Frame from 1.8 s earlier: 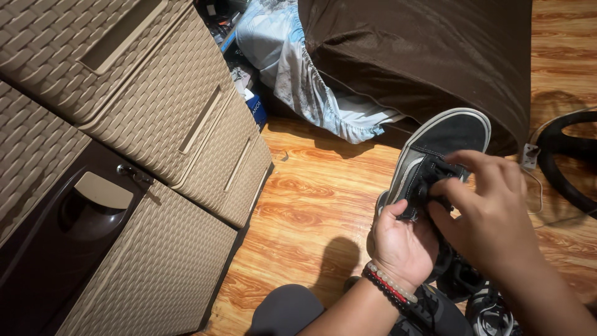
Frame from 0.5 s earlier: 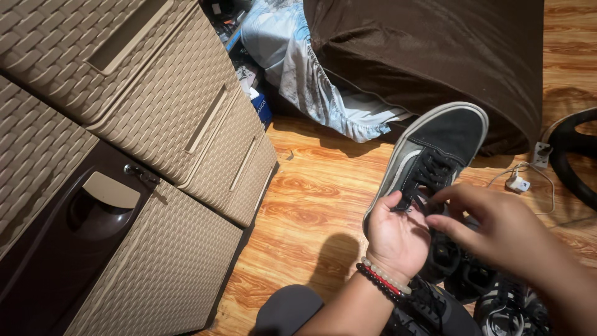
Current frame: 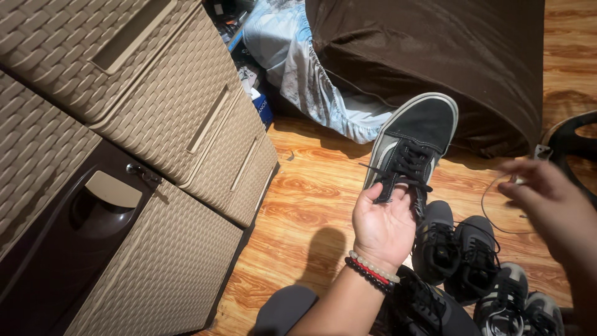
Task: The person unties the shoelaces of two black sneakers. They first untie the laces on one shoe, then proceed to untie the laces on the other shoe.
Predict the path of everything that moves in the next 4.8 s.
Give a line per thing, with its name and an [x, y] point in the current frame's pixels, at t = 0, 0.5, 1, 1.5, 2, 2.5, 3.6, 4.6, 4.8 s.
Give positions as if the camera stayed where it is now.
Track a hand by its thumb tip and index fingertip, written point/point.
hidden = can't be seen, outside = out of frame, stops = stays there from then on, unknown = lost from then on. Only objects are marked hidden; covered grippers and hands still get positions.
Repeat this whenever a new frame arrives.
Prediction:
black sneaker with white side stripe: [410, 161] [424, 164] [428, 165] [417, 161] [423, 167] [414, 161] [432, 163] [418, 166] [422, 166]
black shoelace: [408, 168] [422, 172] [429, 175] [415, 180] [422, 176] [407, 191] [427, 182] [413, 182] [417, 179]
left hand: [377, 184]/[402, 168] [393, 191]/[416, 182] [394, 189]/[407, 186] [375, 183]/[398, 178] [392, 194]/[408, 193] [382, 192]/[404, 191] [394, 194]/[411, 180] [384, 191]/[401, 181] [390, 197]/[419, 191]
right hand: [506, 183]/[504, 169] [422, 203]/[426, 197] [431, 209]/[439, 197] [451, 230]/[460, 241] [429, 203]/[432, 179] [419, 269]/[418, 264] [474, 194]/[461, 180] [420, 207]/[423, 195] [414, 204]/[416, 196]

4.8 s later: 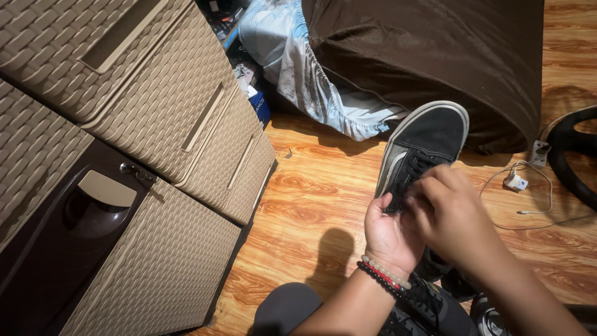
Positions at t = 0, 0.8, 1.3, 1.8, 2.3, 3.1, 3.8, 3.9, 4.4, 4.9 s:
black sneaker with white side stripe: [420, 162] [414, 162] [406, 157] [404, 156] [413, 159] [417, 152] [402, 148] [394, 151] [407, 152] [401, 153]
black shoelace: [414, 175] [409, 172] [394, 184] [392, 184] [404, 188] [413, 172] [404, 172] [401, 175] [406, 171] [399, 171]
left hand: [388, 194]/[417, 188] [382, 193]/[408, 183] [377, 189]/[400, 181] [375, 192]/[398, 184] [384, 194]/[404, 184] [376, 187]/[400, 174] [362, 182]/[382, 168] [361, 181]/[378, 167] [373, 182]/[395, 170] [369, 182]/[395, 168]
right hand: [411, 201]/[414, 193] [406, 207]/[418, 196] [410, 206]/[411, 192] [408, 197]/[408, 196] [420, 272]/[417, 261] [436, 202]/[438, 198] [477, 168]/[444, 187] [456, 173]/[459, 164] [425, 194]/[424, 188] [429, 191]/[430, 172]

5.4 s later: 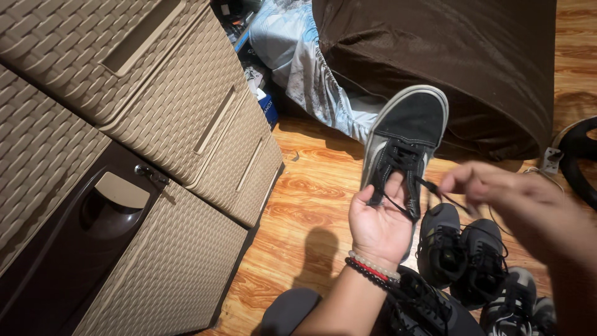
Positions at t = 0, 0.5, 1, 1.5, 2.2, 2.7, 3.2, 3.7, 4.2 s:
black sneaker with white side stripe: [403, 155] [432, 157] [422, 167] [385, 179] [400, 161] [416, 160] [412, 163] [431, 161] [403, 159]
black shoelace: [410, 177] [427, 173] [429, 187] [394, 189] [393, 185] [412, 178] [397, 192] [429, 174] [417, 186]
left hand: [369, 187]/[392, 165] [394, 198]/[414, 186] [399, 202]/[424, 184] [372, 191]/[387, 173] [368, 193]/[394, 179] [384, 200]/[416, 187] [385, 198]/[417, 184] [391, 194]/[406, 188] [367, 188]/[384, 175]
right hand: [474, 187]/[454, 196] [428, 185]/[435, 179] [426, 175]/[422, 168] [402, 149]/[387, 130] [439, 203]/[434, 188] [395, 219]/[402, 221] [422, 225]/[412, 204] [459, 182]/[452, 188] [493, 215]/[487, 233]

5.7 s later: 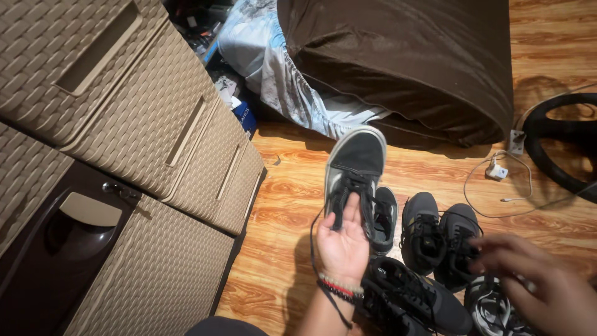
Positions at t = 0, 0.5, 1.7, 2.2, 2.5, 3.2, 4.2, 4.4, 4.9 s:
black sneaker with white side stripe: [354, 182] [377, 193] [372, 192] [377, 191] [381, 190] [374, 193] [384, 196] [380, 193] [373, 189]
black shoelace: [350, 189] [382, 195] [370, 208] [366, 208] [373, 209] [365, 208] [380, 208] stops
left hand: [331, 214]/[351, 194] [359, 227]/[381, 206] [346, 223]/[361, 208] [352, 221]/[364, 208] [355, 224]/[367, 210] [349, 228]/[374, 213] [361, 228]/[371, 217] [349, 223]/[363, 212] [342, 219]/[360, 201]
right hand: [499, 276]/[477, 271] [385, 208]/[388, 201] [385, 216]/[383, 201] [397, 218]/[378, 207] [390, 228]/[384, 213] [363, 247]/[358, 232] [388, 218]/[390, 211] [409, 211]/[411, 221] [445, 215]/[440, 229]

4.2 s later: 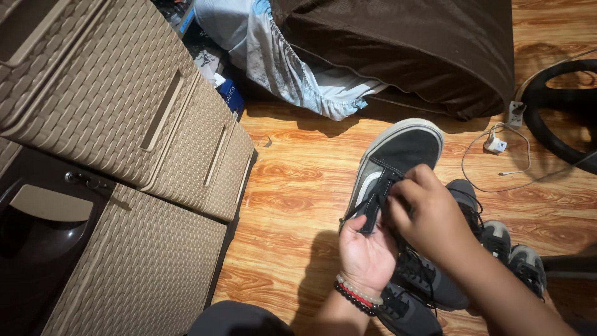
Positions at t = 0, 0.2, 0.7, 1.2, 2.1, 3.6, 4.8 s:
black sneaker with white side stripe: [388, 177] [383, 175] [377, 170] [373, 170] [361, 164] [384, 178] [382, 175]
black shoelace: [385, 191] [388, 190] [385, 189] [372, 187] [363, 176] [380, 187] [381, 181]
left hand: [362, 215]/[373, 202] [350, 209]/[364, 197] [342, 206]/[362, 184] [347, 209]/[356, 192] [340, 207]/[347, 179] [355, 213]/[373, 187] [353, 209]/[378, 183]
right hand: [394, 202]/[397, 195] [419, 194]/[422, 205] [465, 198]/[459, 213] [393, 199]/[393, 186] [375, 196]/[379, 177] [401, 185]/[403, 181] [390, 196]/[398, 190]

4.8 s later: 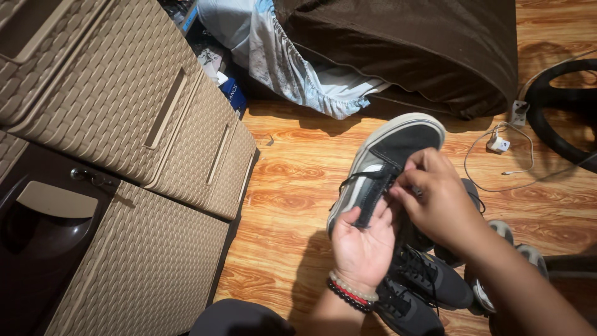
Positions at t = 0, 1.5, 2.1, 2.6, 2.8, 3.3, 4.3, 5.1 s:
black sneaker with white side stripe: [384, 174] [379, 173] [356, 169] [360, 172] [321, 166] [369, 170] [384, 182] [374, 186]
black shoelace: [382, 179] [377, 175] [363, 170] [390, 183] [363, 177] [378, 179] [391, 193] [375, 207]
left hand: [355, 207]/[380, 181] [369, 198]/[389, 187] [327, 192]/[359, 174] [327, 197]/[357, 179] [294, 193]/[318, 171] [340, 201]/[373, 181] [350, 202]/[380, 191] [355, 208]/[387, 198]
right hand: [391, 194]/[399, 188] [388, 198]/[391, 193] [399, 196]/[392, 175] [452, 194]/[447, 185] [487, 184]/[481, 176] [386, 192]/[384, 178] [403, 208]/[396, 203] [391, 194]/[383, 198]

